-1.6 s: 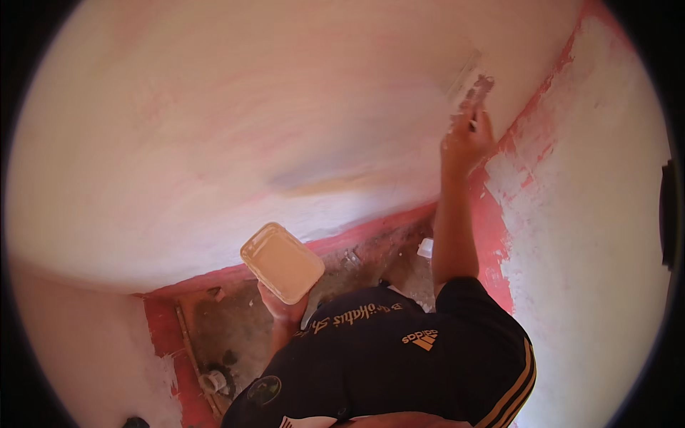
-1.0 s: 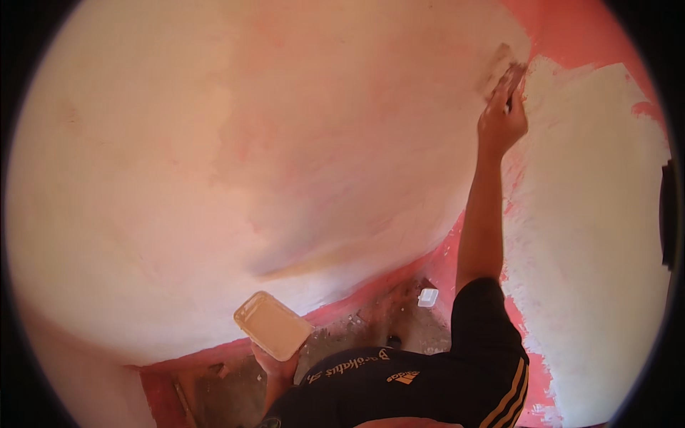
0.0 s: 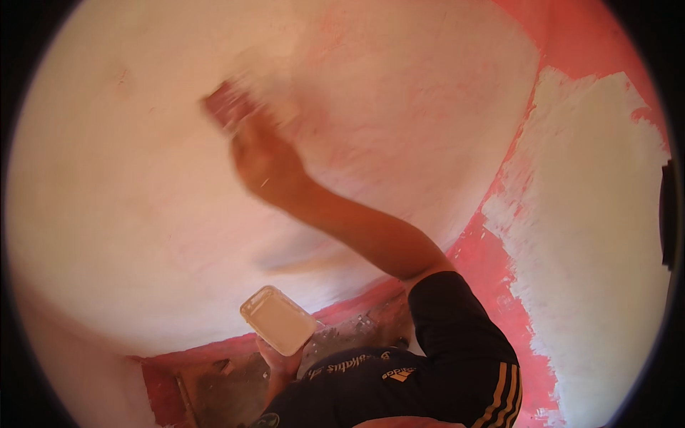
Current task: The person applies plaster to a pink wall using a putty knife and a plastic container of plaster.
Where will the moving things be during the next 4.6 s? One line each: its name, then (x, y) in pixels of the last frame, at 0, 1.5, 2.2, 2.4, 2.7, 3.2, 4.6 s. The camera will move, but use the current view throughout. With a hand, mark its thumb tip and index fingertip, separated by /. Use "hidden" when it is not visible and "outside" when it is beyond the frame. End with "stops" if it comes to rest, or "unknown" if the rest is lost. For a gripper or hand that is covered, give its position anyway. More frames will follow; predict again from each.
rectangular plastic plaster container: (278, 320) (272, 370) (287, 366) (286, 371) (284, 366) (325, 337) (511, 210)
wide putty knife with dark red grip: (238, 101) (511, 14) (507, 56) (224, 122) (508, 64) (414, 85) (543, 90)
left hand: (309, 330)/(291, 317) (279, 381)/(272, 358) (302, 371)/(289, 356) (312, 377)/(289, 360) (300, 377)/(285, 354) (358, 341)/(325, 330) (522, 213)/(504, 207)
right hand: (242, 138)/(232, 102) (486, 16)/(488, 10) (510, 63)/(508, 65) (239, 171)/(233, 164) (497, 74)/(495, 73) (421, 114)/(420, 105) (537, 98)/(545, 89)

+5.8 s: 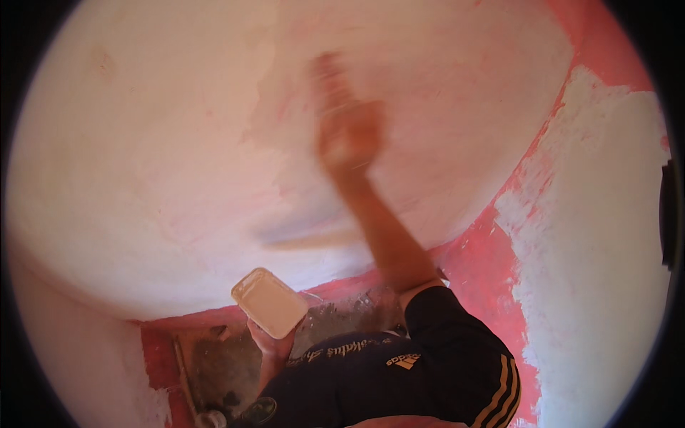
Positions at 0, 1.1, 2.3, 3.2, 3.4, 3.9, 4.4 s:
rectangular plastic plaster container: (270, 303) (483, 210) (522, 193) (398, 262) (332, 289) (280, 315) (362, 278)
wide putty knife with dark red grip: (333, 79) (597, 81) (571, 51) (572, 58) outside (503, 19) (528, 20)
left hand: (301, 313)/(279, 295) (503, 222)/(486, 209) (536, 201)/(523, 193) (424, 271)/(402, 258) (359, 294)/(341, 280) (284, 320)/(284, 306) (395, 290)/(371, 273)
right hand: (335, 109)/(338, 79) (599, 83)/(596, 81) (564, 62)/(575, 50) (567, 61)/(571, 55) (397, 22)/outside (498, 17)/(500, 11) (532, 37)/(532, 25)

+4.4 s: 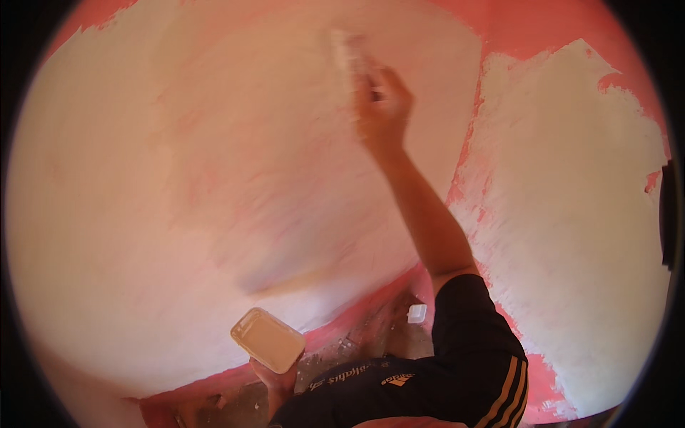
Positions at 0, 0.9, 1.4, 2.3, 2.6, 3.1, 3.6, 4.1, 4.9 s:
rectangular plastic plaster container: (268, 340) (437, 248) (427, 259) (258, 382) (230, 399) (227, 413) (218, 415) (218, 409) (219, 404)
wide putty knife with dark red grip: (351, 56) (484, 38) (472, 34) (321, 14) (145, 81) (54, 139) (60, 104) (139, 56) (83, 164)
left hand: (298, 348)/(276, 335) (458, 248)/(439, 242) (442, 259)/(428, 254) (252, 389)/(259, 372) (216, 405)/(224, 391) (216, 420)/(223, 406) (206, 420)/(212, 407) (206, 413)/(210, 402) (216, 408)/(217, 398)
right hand: (358, 74)/(359, 59) (485, 48)/(483, 42) (469, 46)/(471, 40) (311, 36)/(312, 4) (149, 103)/(148, 88) (70, 164)/(64, 154) (85, 125)/(71, 110) (156, 83)/(136, 69) (110, 194)/(85, 175)

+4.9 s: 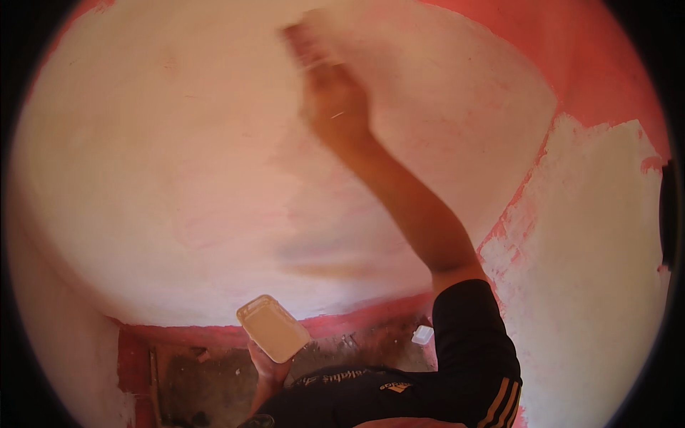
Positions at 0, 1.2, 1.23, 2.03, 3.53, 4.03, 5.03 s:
rectangular plastic plaster container: (273, 328) (432, 255) (442, 251) (494, 221) (290, 265) (373, 235) (462, 223)
wide putty knife with dark red grip: (310, 41) (537, 169) (548, 166) (539, 114) (438, 127) (533, 154) (527, 141)
left hand: (269, 332)/(273, 322) (445, 263)/(433, 255) (456, 259)/(445, 250) (497, 221)/(491, 218) (279, 265)/(290, 258) (369, 236)/(373, 231) (457, 221)/(459, 218)
right hand: (319, 76)/(311, 49) (540, 173)/(536, 174) (547, 169)/(544, 172) (536, 126)/(537, 123) (433, 141)/(434, 135) (531, 161)/(531, 159) (526, 142)/(528, 136)

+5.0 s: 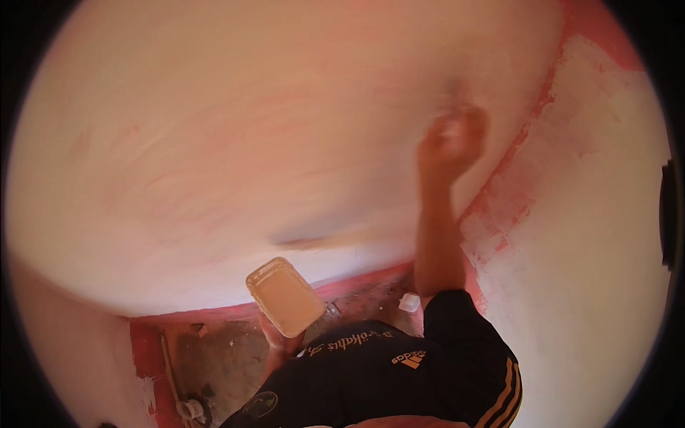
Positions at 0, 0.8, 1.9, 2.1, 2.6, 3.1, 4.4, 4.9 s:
rectangular plastic plaster container: (285, 297) (142, 342) (187, 327) (231, 315) (308, 301) (217, 332) (169, 342) (261, 325)
wide putty knife with dark red grip: (454, 102) (78, 270) (456, 130) (570, 76) (226, 130) (451, 113) (291, 296) (494, 190)
left hand: (265, 299)/(282, 287) (135, 344)/(139, 337) (175, 329)/(187, 323) (217, 318)/(227, 310) (283, 304)/(306, 289) (201, 337)/(212, 326) (155, 345)/(166, 335) (241, 330)/(257, 316)
right hand: (448, 106)/(461, 85) (91, 280)/(75, 273) (441, 165)/(464, 150) (560, 91)/(569, 85) (223, 177)/(221, 147) (435, 140)/(441, 123) (283, 305)/(298, 294) (491, 192)/(504, 178)

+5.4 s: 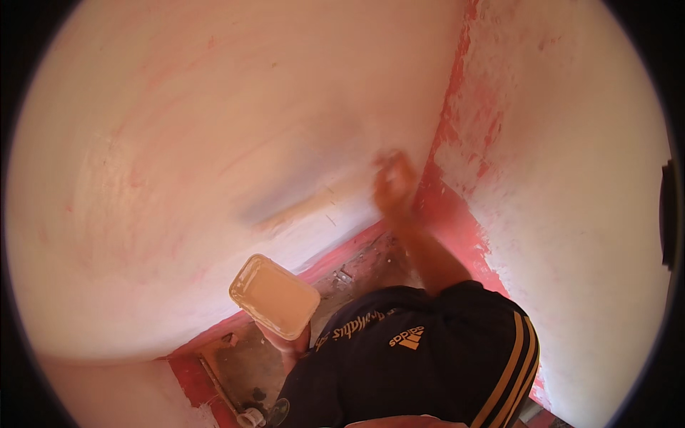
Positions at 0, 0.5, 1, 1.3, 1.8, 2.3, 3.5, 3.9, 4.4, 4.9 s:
rectangular plastic plaster container: (274, 296) (258, 308) (192, 362) (170, 382) (156, 374) (157, 377) (187, 373) (191, 380) (156, 391) (151, 395)
wide putty knife with dark red grip: (385, 163) (279, 216) (229, 272) (171, 344) (153, 366) (154, 379) (173, 361) (160, 349) (96, 361) (109, 361)
left hand: (255, 310)/(267, 289) (246, 318)/(254, 304) (183, 366)/(186, 357) (163, 385)/(164, 377) (150, 376)/(152, 368) (154, 378)/(152, 372) (177, 372)/(182, 364) (181, 380)/(186, 371) (150, 392)/(152, 385) (146, 396)/(148, 391)
right hand: (381, 160)/(380, 149) (307, 229)/(299, 228) (227, 278)/(225, 274) (179, 355)/(176, 349) (158, 375)/(154, 363) (158, 384)/(151, 372) (176, 370)/(174, 353) (167, 362)/(167, 352) (102, 362)/(92, 362) (114, 367)/(109, 360)

